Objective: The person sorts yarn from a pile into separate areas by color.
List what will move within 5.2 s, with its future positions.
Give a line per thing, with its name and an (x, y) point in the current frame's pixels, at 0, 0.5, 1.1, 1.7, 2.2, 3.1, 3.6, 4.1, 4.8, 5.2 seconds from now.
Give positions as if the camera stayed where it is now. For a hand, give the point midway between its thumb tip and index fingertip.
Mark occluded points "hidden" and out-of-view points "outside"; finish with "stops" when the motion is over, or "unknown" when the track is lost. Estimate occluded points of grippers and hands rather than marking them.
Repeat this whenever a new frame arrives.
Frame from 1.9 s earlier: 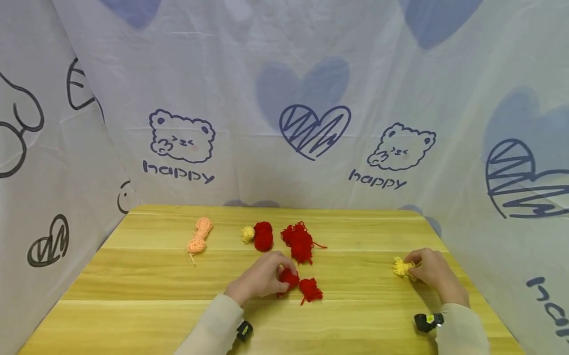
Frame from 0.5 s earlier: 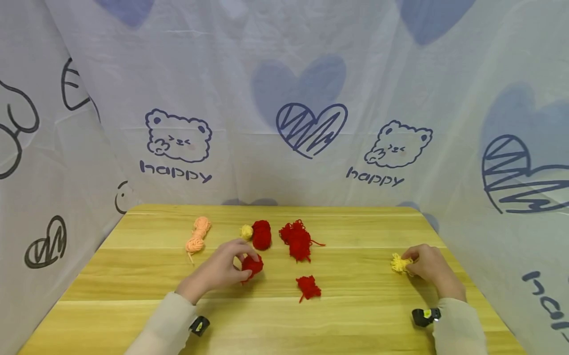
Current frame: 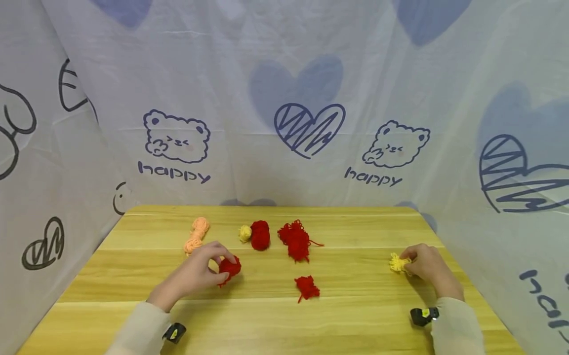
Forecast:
red yarn ball: (229, 268) (201, 270) (169, 274) (153, 280) (151, 282) (143, 281) stops
left hand: (232, 265) (206, 266) (176, 270) (161, 275) (159, 277) (151, 274) (165, 265) (221, 264) (277, 274) (289, 277)

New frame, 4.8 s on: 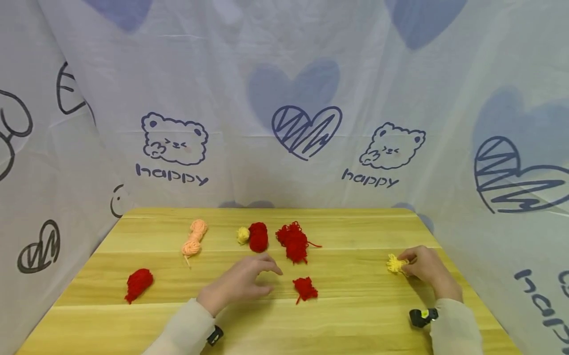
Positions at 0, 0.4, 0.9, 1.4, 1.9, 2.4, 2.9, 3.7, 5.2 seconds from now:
small red yarn tuft: (305, 289) (305, 289) (305, 289) (305, 289) (305, 289) (305, 289) (304, 290) (297, 291) (272, 284)
left hand: (276, 275) (287, 278) (293, 278) (298, 279) (304, 281) (307, 283) (304, 286) (297, 285) (273, 279)

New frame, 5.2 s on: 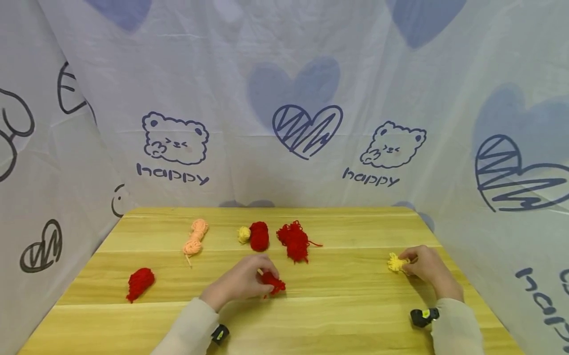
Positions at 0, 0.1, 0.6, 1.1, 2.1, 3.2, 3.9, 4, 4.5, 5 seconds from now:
small red yarn tuft: (273, 283) (271, 283) (258, 279) (253, 278) (220, 273) (172, 272) (165, 276) stops
left hand: (274, 278) (272, 278) (260, 275) (255, 273) (224, 269) (180, 269) (174, 273) stops

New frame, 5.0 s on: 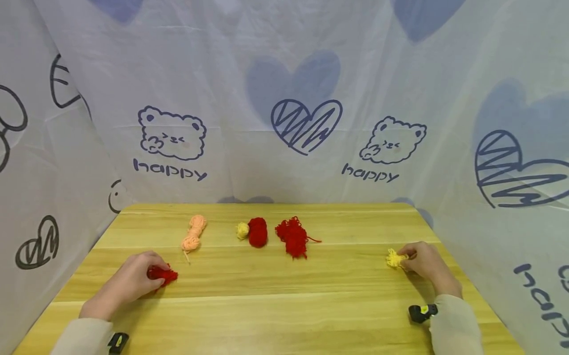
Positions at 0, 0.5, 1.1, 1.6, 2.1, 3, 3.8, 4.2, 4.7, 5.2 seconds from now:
oblong red yarn skein: (258, 232) (258, 232) (258, 232) (258, 232) (258, 232) (257, 231) (264, 233) (266, 236) (268, 236) (270, 229)
left hand: (172, 271) (174, 270) (204, 251) (237, 239) (252, 227) (262, 226) (267, 227) (268, 232) (268, 232) (268, 225)

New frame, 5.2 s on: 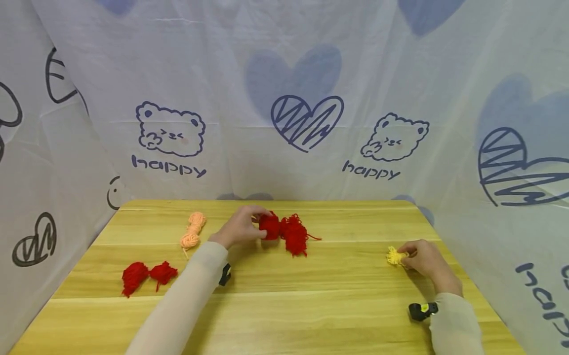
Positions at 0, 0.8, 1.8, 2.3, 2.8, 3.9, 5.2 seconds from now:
oblong red yarn skein: (269, 227) (261, 231) (233, 240) (214, 246) (203, 255) (188, 268) (184, 277)
left hand: (268, 223) (259, 229) (231, 237) (213, 244) (202, 251) (192, 264) (198, 268)

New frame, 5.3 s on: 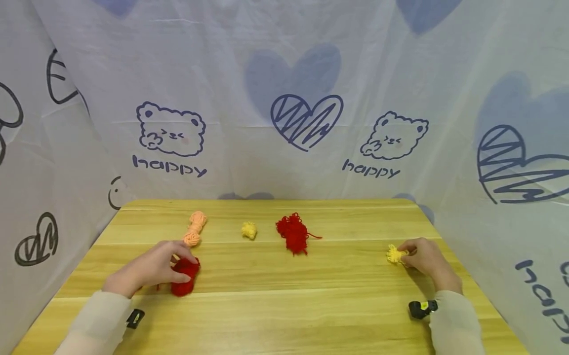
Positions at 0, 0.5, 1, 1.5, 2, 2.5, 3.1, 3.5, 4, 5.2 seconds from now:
small yellow yarn ball: (249, 230) (249, 230) (249, 230) (249, 230) (249, 230) (249, 230) (249, 230) (249, 230) (248, 230) (247, 245)
right hand: (391, 250) (390, 250) (392, 247) (375, 238) (337, 230) (302, 227) (271, 228) (256, 229) (247, 229) (246, 242)

